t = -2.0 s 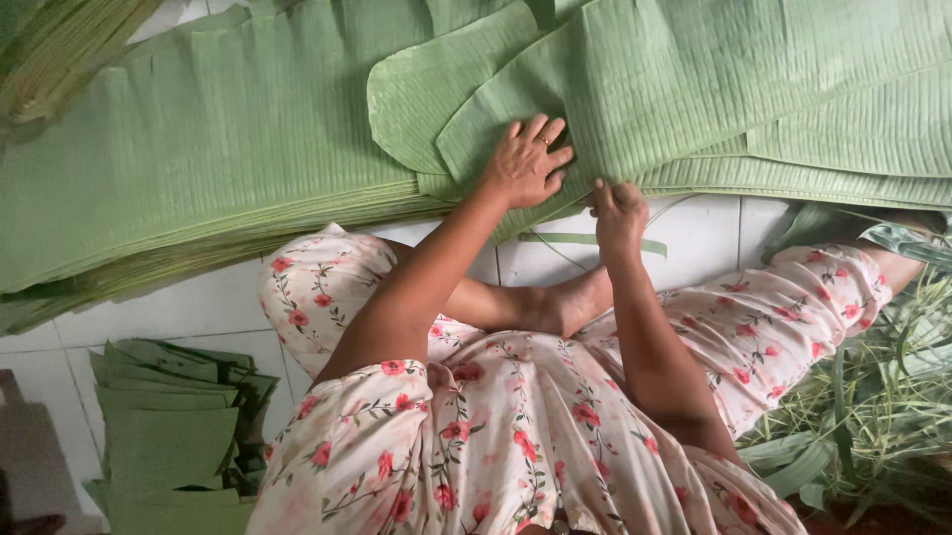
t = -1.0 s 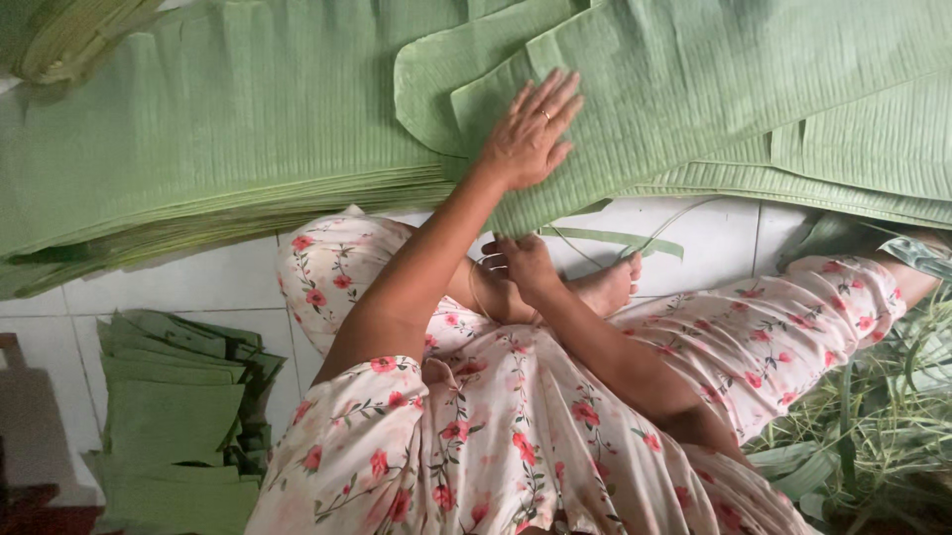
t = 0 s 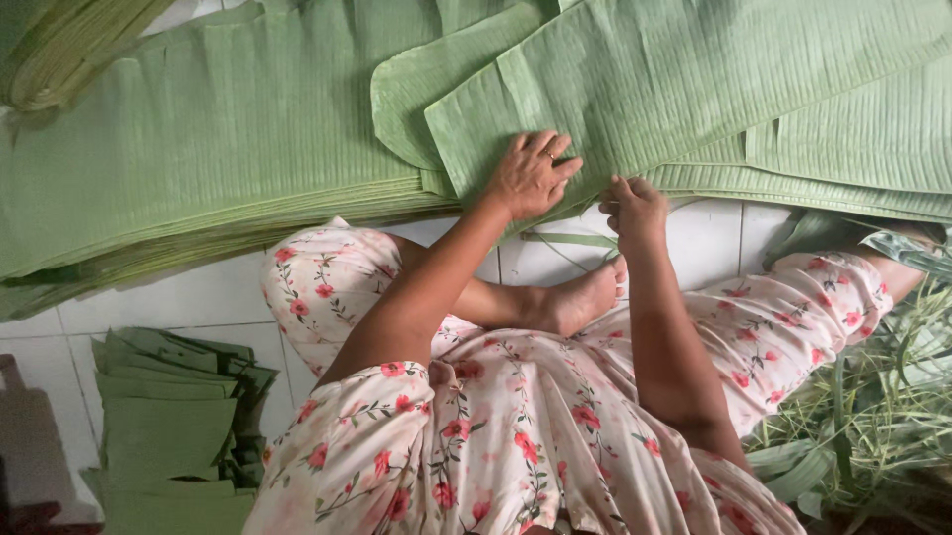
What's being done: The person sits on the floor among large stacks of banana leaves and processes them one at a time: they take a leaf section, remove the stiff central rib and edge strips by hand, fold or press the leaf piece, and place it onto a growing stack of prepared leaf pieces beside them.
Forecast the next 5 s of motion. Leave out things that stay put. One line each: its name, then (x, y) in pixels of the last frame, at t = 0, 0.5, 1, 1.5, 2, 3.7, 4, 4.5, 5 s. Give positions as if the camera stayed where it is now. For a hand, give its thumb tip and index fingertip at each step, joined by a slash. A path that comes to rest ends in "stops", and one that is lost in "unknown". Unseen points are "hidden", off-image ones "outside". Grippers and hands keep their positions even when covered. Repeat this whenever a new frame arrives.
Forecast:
long banana leaf section: (699, 82) (795, 109) (656, 87) (651, 106) (646, 87) (575, 118) (575, 118) (677, 102) (644, 134)
left hand: (561, 185)/(576, 163) (572, 172)/(578, 125) (528, 124)/(529, 82) (541, 165)/(553, 124) (576, 186)/(589, 171) (545, 156)/(547, 118) (557, 168)/(572, 141) (576, 175)/(580, 143) (500, 110)/(501, 91)
right hand: (620, 178)/(614, 187) (733, 262)/(732, 252) (487, 272)/(484, 270) (683, 341)/(686, 323) (628, 175)/(625, 188) (711, 292)/(714, 291) (689, 167)/(689, 152) (745, 158)/(739, 171) (580, 232)/(576, 241)

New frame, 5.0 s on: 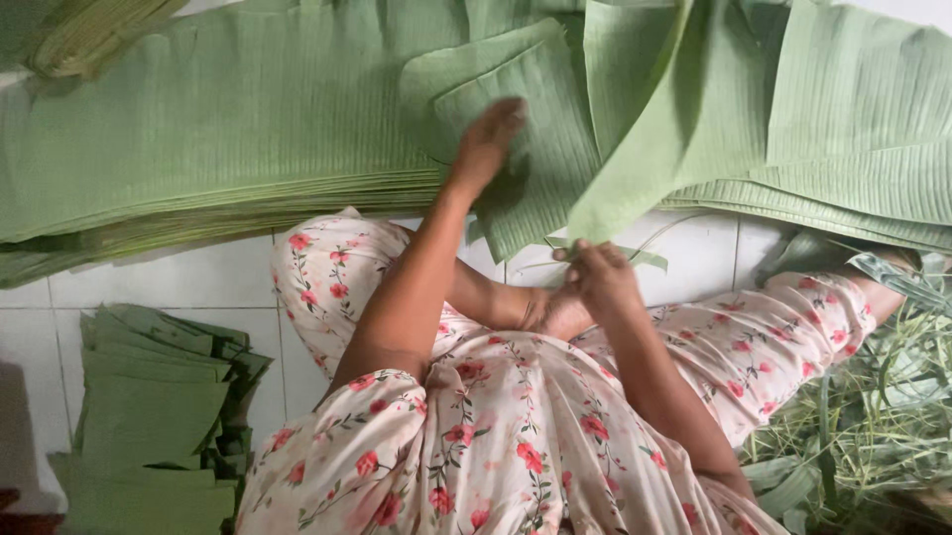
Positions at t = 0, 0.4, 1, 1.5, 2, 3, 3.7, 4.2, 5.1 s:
long banana leaf section: (654, 149) (641, 111) (641, 111) (714, 141) (728, 142) (756, 132) (540, 110) (535, 119) (603, 173)
left hand: (517, 119)/(518, 102) (561, 178)/(564, 131) (557, 184)/(557, 139) (556, 204)/(560, 140) (529, 112)/(504, 59) (552, 159)/(560, 121) (562, 166)/(570, 123) (552, 171)/(557, 131) (554, 165)/(548, 136)
right hand: (585, 241)/(580, 250) (506, 259)/(507, 261) (659, 254)/(653, 248) (692, 226)/(684, 226) (521, 247)/(520, 256) (646, 198)/(639, 203) (518, 260)/(514, 265) (647, 307)/(636, 306) (635, 251)/(631, 261)

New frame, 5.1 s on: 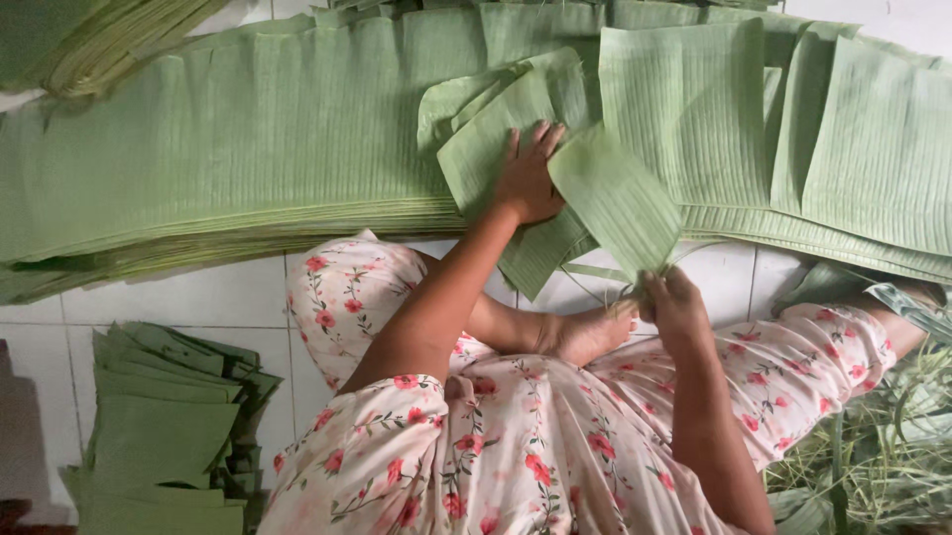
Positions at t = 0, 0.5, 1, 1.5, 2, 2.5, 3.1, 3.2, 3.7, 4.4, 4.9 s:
long banana leaf section: (617, 196) (567, 209) (573, 221) (554, 183) (308, 152) (138, 494) (148, 531) stops
stack of square banana leaf pieces: (513, 166) (513, 166) (513, 166) (513, 166) (513, 166) (513, 166) (521, 167) (531, 168) (542, 169) (590, 189) (551, 167)
left hand: (567, 185)/(561, 155) (579, 181)/(567, 135) (576, 174)/(570, 131) (537, 204)/(507, 212) (311, 187)/(278, 176) (157, 509)/(126, 534) (506, 212)/(476, 218) (508, 207)/(485, 211) (514, 208)/(519, 204) (507, 197)/(514, 155) (498, 210)/(501, 205)
right hand: (648, 275)/(644, 284) (588, 287)/(586, 288) outside (607, 227)/(597, 241) (563, 194)/(588, 156) (574, 184)/(594, 150) (588, 182)/(621, 146) (591, 179)/(620, 155) (608, 205)/(626, 193) (584, 198)/(585, 178) (585, 207)/(582, 192)

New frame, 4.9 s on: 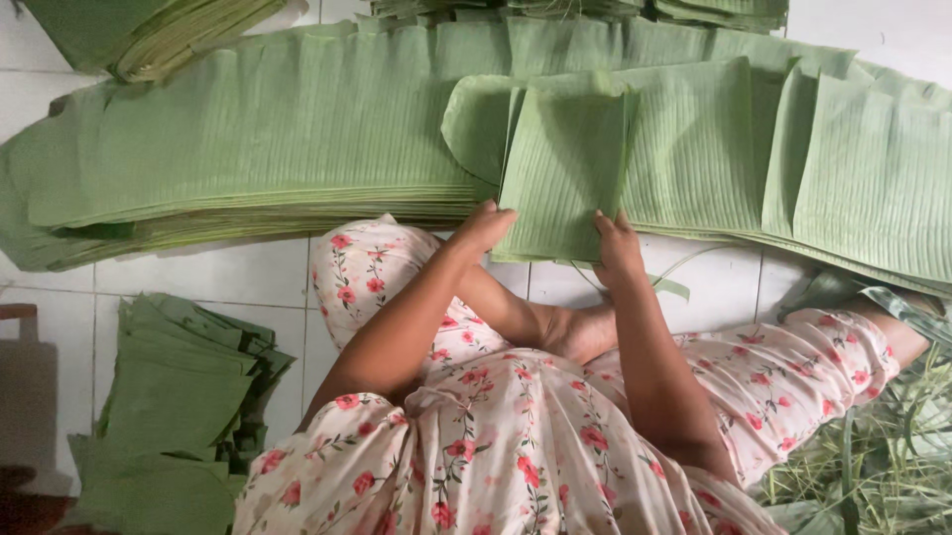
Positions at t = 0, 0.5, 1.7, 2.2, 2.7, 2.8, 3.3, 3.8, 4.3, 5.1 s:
stack of square banana leaf pieces: (565, 171) (394, 31) outside hidden hidden hidden hidden hidden hidden hidden
long banana leaf with rounded tip: (736, 152) (736, 152) (736, 152) (736, 152) (707, 131) (708, 121) (714, 147) (689, 120) (718, 134) (738, 156)
narrow green leaf strip: (662, 284) (602, 270) (658, 310) hidden hidden hidden hidden hidden hidden hidden
small torn banana leaf pieces: hidden hidden hidden hidden hidden hidden hidden (517, 154) (495, 153) (496, 152)
left hand: (513, 214)/(515, 211) (339, 66)/(334, 39) (467, 31)/outside (554, 193)/(560, 160) (548, 180)/(551, 162) (538, 171)/(544, 151) (541, 171)/(535, 147) (491, 129)/(468, 101) (539, 172)/(516, 134) (471, 166)/(453, 154)
right hand: (596, 213)/(594, 200) (592, 289)/(603, 265) (710, 319)/(703, 321) (905, 312)/(903, 296) (596, 178)/(589, 185) (599, 182)/(594, 186) (635, 238)/(624, 239) (556, 212)/(555, 215) (625, 222)/(621, 226) (657, 250)/(653, 245)

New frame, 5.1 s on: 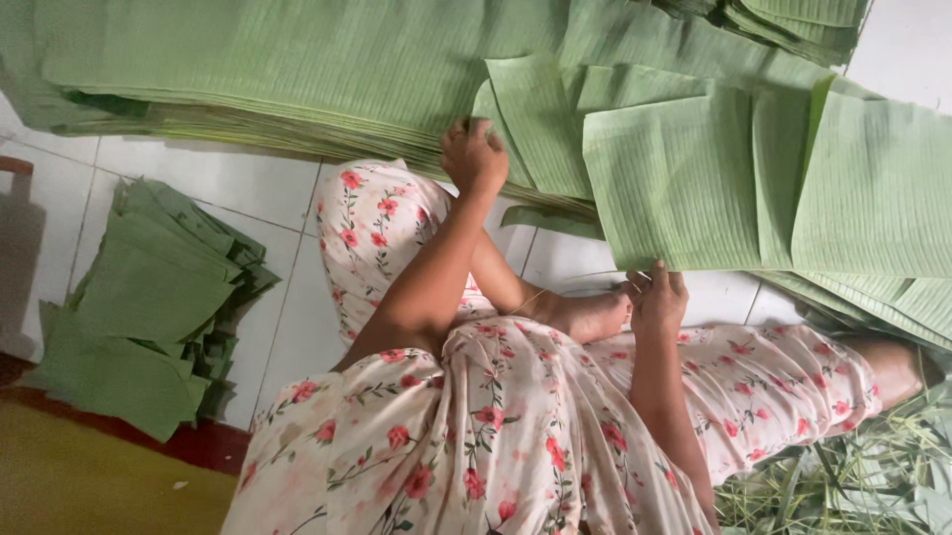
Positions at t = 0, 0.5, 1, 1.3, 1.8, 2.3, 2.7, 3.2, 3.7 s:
long banana leaf with rounded tip: (766, 186) (775, 181) (731, 174) (688, 164) (692, 165) (645, 120) (729, 135) (760, 146) (828, 182)
small torn banana leaf pieces: (528, 126) (541, 121) (346, 91) (150, 226) (88, 347) (127, 385) stops
left hand: (500, 134)/(486, 118) (521, 133)/(510, 131) (275, 87)/(271, 90) (106, 252)/(99, 261) (63, 373)/(73, 377) (349, 140)/(313, 109) (606, 183)/(619, 153) (596, 198)/(612, 172) (592, 192)/(599, 146)
right hand: (661, 262)/(658, 256) (663, 260)/(657, 261) (673, 249)/(672, 251) (676, 241)/(675, 233) (702, 232)/(685, 233) (640, 196)/(647, 196) (610, 214)/(601, 213) (639, 213)/(634, 211) (736, 286)/(726, 287)

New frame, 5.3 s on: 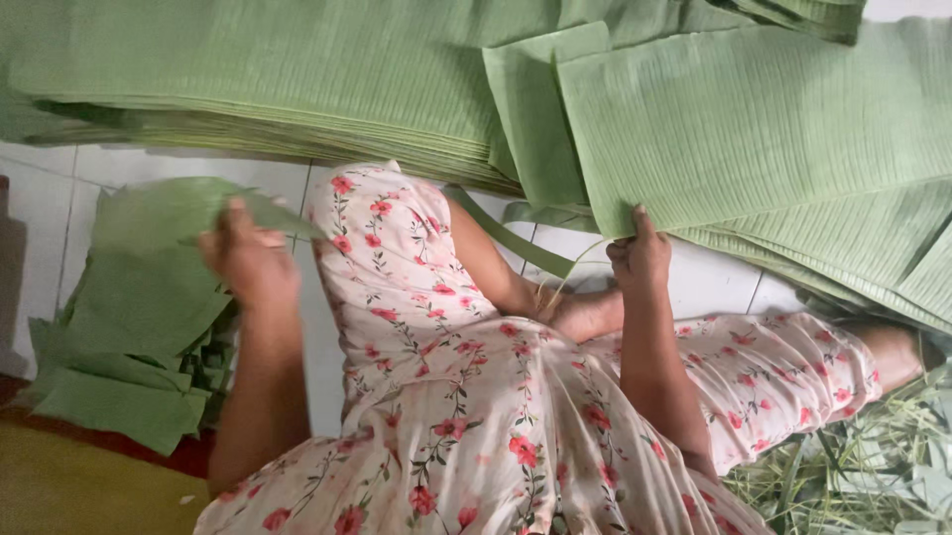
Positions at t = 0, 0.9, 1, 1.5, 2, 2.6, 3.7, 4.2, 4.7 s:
long banana leaf with rounded tip: (759, 126) (739, 127) (748, 126) (798, 134) (808, 186) (728, 128) (773, 205) (691, 127) (689, 130)
torn banana leaf piece: (223, 211) (149, 294) stops
left hand: (248, 226)/(224, 228) (594, 189)/(611, 163) (598, 190)/(617, 166) (598, 193)/(614, 156) (597, 185)/(605, 142) (594, 179)/(614, 157) (598, 177)/(606, 137) (598, 173)/(614, 143) (600, 191)/(618, 163)
right hand: (645, 208)/(640, 214) (582, 216)/(571, 227) (616, 221)/(604, 223) (674, 224)/(667, 218) (743, 315)/(744, 322) (562, 228)/(551, 233) (724, 303)/(725, 321) (552, 229)/(548, 234) (665, 203)/(657, 207)

